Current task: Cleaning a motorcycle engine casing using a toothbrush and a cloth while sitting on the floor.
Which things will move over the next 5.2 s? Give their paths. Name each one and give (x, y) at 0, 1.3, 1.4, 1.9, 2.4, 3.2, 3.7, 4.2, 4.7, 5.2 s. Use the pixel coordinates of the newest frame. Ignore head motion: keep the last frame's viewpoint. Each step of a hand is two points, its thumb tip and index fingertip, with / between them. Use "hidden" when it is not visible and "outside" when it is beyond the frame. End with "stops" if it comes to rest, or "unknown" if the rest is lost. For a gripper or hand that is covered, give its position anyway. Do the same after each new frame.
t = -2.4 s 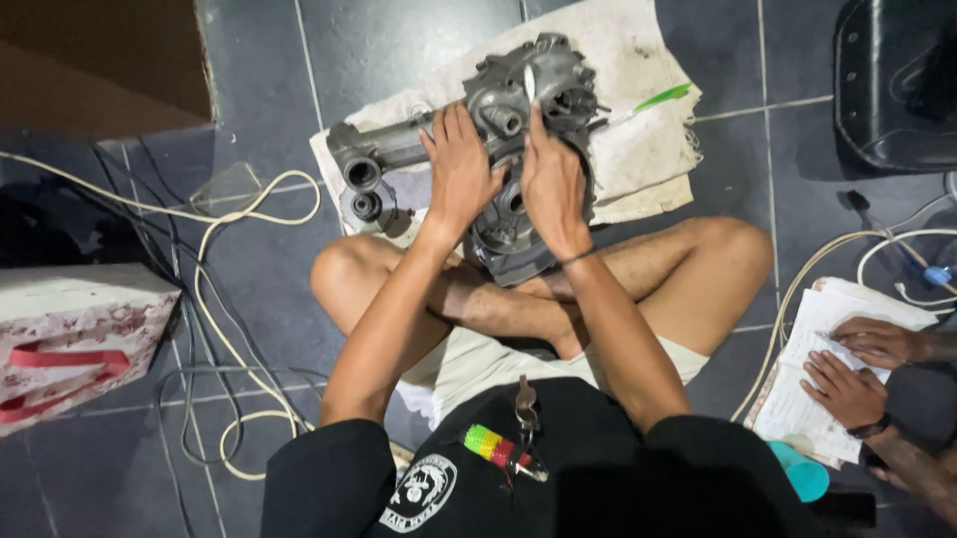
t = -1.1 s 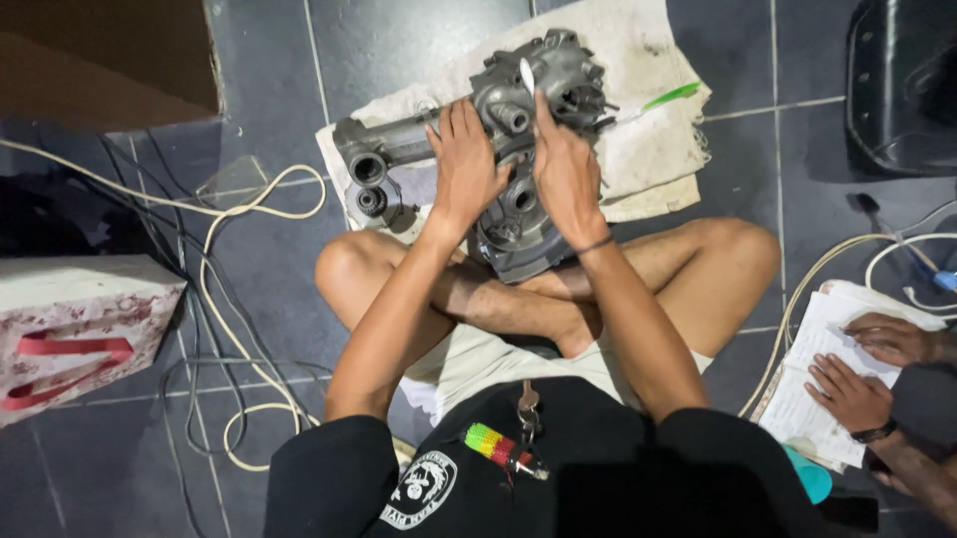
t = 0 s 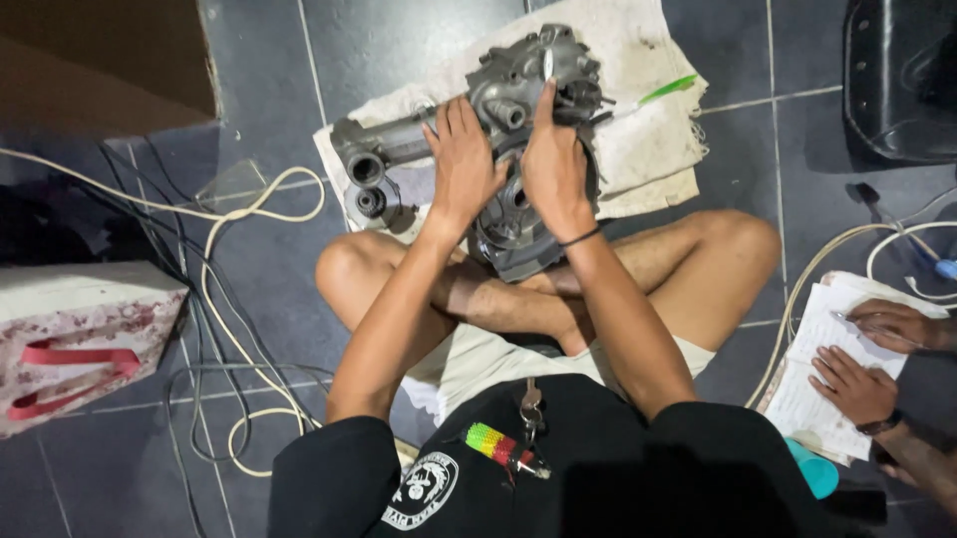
white and blue toothbrush: (549, 78) (555, 79) (554, 67) (553, 88) (604, 53) (600, 40) (572, 38) (556, 42) (546, 48) (547, 54)
right hand: (540, 147)/(562, 86) (560, 130)/(571, 77) (551, 124)/(567, 66) (556, 142)/(569, 87) (613, 61)/(594, 50) (576, 47)/(602, 41) (547, 49)/(578, 42) (533, 54)/(563, 43) (540, 45)/(568, 25) (544, 54)/(573, 32)

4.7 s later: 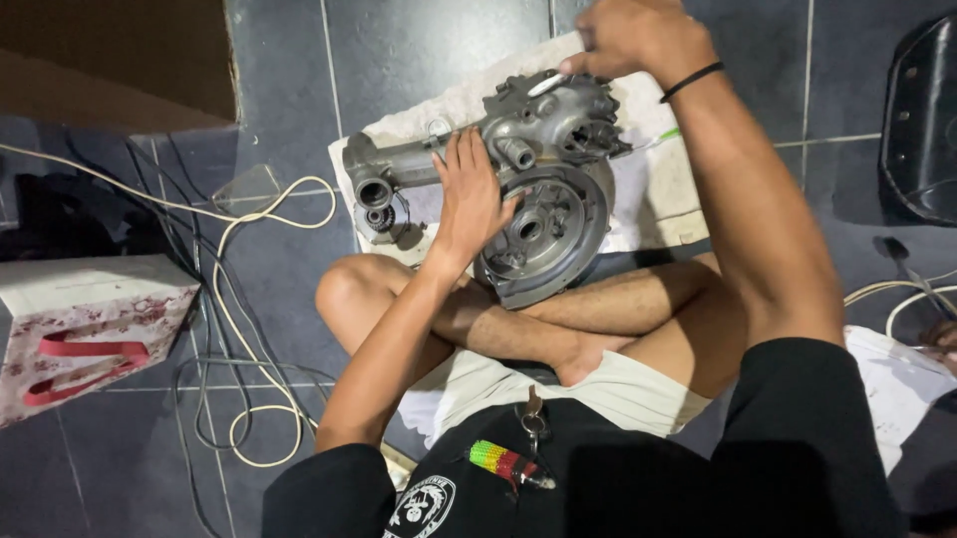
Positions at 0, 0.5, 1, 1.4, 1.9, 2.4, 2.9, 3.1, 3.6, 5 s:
white and blue toothbrush: (576, 70) (575, 77) (571, 79) (569, 70) (594, 96) (602, 75) (611, 98) (654, 158) (631, 171) (621, 165)
right hand: (570, 68)/(601, 47) (573, 77)/(606, 54) (572, 75)/(604, 47) (565, 75)/(599, 50) (570, 123)/(588, 97) (582, 97)/(614, 63) (579, 116)/(608, 93) (627, 155)/(659, 162) (613, 167)/(634, 171) (597, 165)/(621, 168)

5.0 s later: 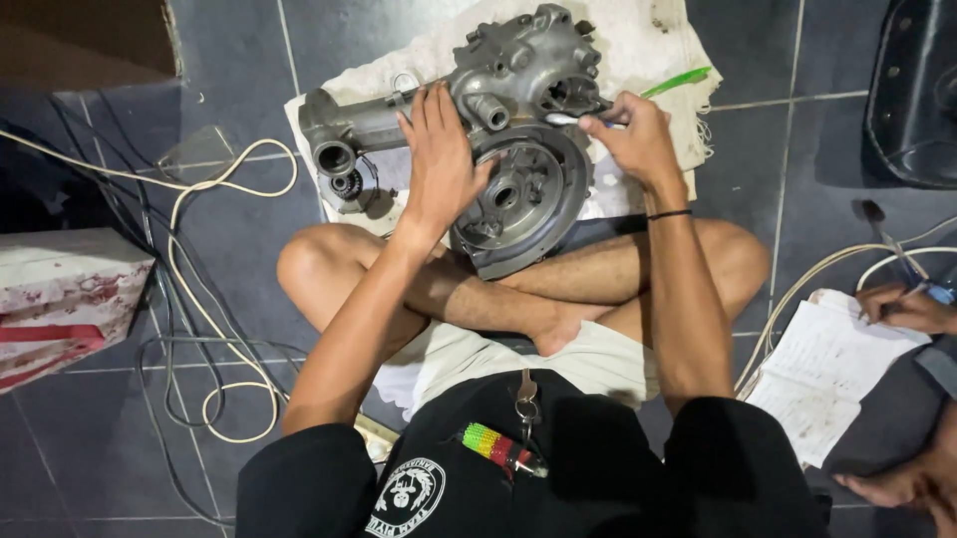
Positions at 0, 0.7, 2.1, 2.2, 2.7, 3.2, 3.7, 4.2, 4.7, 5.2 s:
white and blue toothbrush: (606, 124) (600, 118) (618, 125) (628, 127) (661, 126) (617, 126) (613, 128) (566, 125) (597, 126) (619, 118)
right hand: (581, 125)/(605, 127) (576, 120)/(598, 121) (594, 122)/(619, 130) (603, 124)/(632, 131) (657, 129)/(661, 123) (608, 126)/(610, 119) (606, 128)/(616, 133) (569, 128)/(592, 131) (592, 127)/(616, 130) (608, 121)/(629, 125)

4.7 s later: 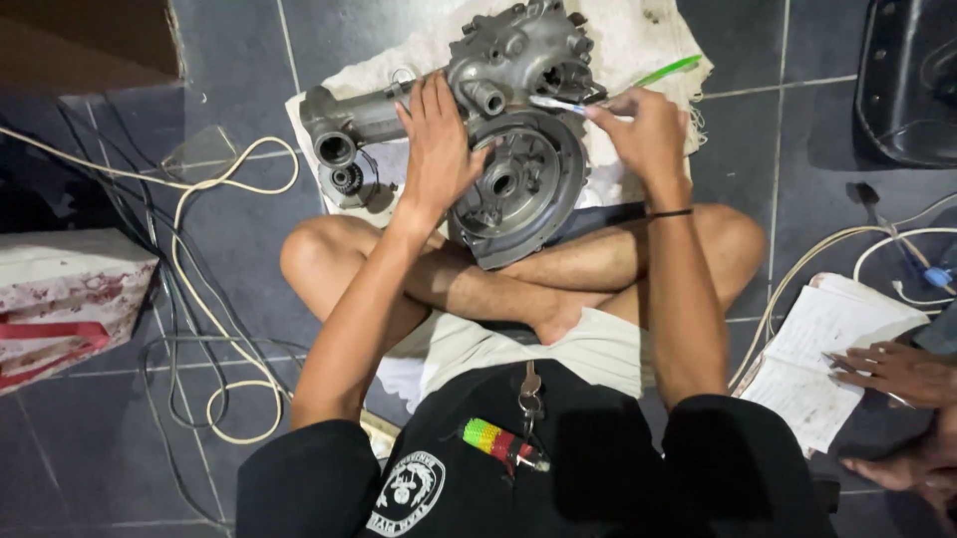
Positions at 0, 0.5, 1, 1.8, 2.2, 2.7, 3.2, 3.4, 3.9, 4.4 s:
white and blue toothbrush: (595, 112) (616, 104) (619, 102) (601, 108) (585, 101) (591, 114) (713, 152) (923, 74) outside (688, 142)
right hand: (589, 113)/(614, 116) (606, 108)/(627, 111) (611, 103)/(631, 104) (591, 108)/(609, 112) (576, 103)/(600, 100) (587, 115)/(608, 121) (691, 140)/(707, 145) (886, 97)/(911, 111) outside (686, 142)/(684, 146)

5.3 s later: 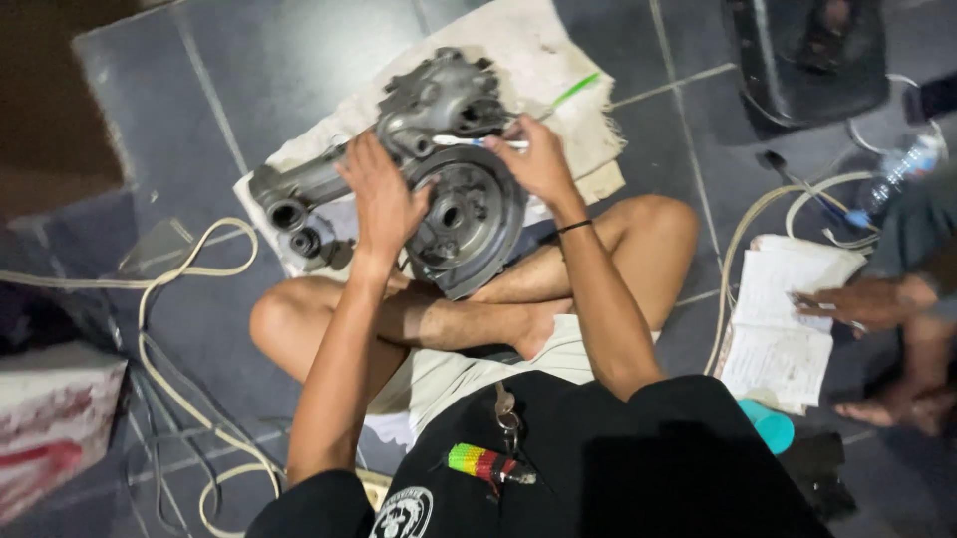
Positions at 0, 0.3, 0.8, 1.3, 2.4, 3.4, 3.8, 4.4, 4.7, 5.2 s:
white and blue toothbrush: (493, 143) (520, 146) (487, 144) (516, 138) (466, 164) (436, 136) (436, 140) (435, 150) (437, 143) (443, 160)
left hand: (436, 189)/(376, 137) (437, 186)/(371, 134) (435, 181)/(375, 136) (436, 177)/(372, 135) (434, 174)/(366, 111) (434, 178)/(379, 107) (432, 175)/(377, 105) (430, 177)/(372, 103) (434, 179)/(364, 113) (432, 187)/(368, 120)
right hand: (487, 145)/(506, 143) (513, 148)/(535, 148) (484, 145)/(511, 142) (513, 140)/(551, 145) (476, 178)/(477, 170) (451, 165)/(445, 140) (445, 168)/(446, 148) (447, 176)/(447, 161) (448, 168)/(446, 151) (450, 195)/(451, 182)

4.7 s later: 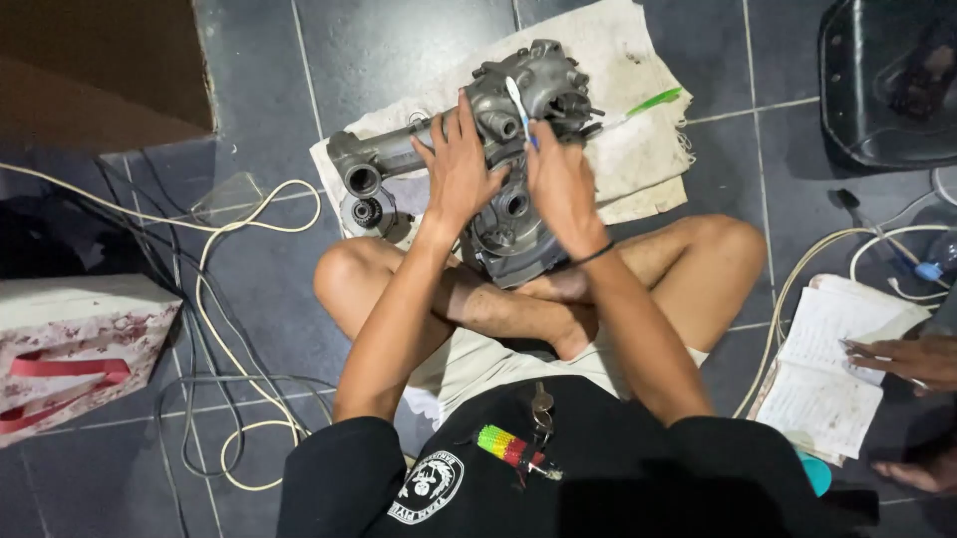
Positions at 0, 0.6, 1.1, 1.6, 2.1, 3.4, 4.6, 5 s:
white and blue toothbrush: (529, 129) (529, 147) (527, 138) (529, 124) (524, 140) (525, 61) (523, 113) (512, 108)
right hand: (535, 154)/(535, 137) (529, 181)/(530, 169) (533, 159)/(533, 152) (532, 143)/(531, 132) (529, 163)/(526, 156) (533, 45)/(548, 56) (546, 125)/(545, 116) (529, 118)/(538, 121)

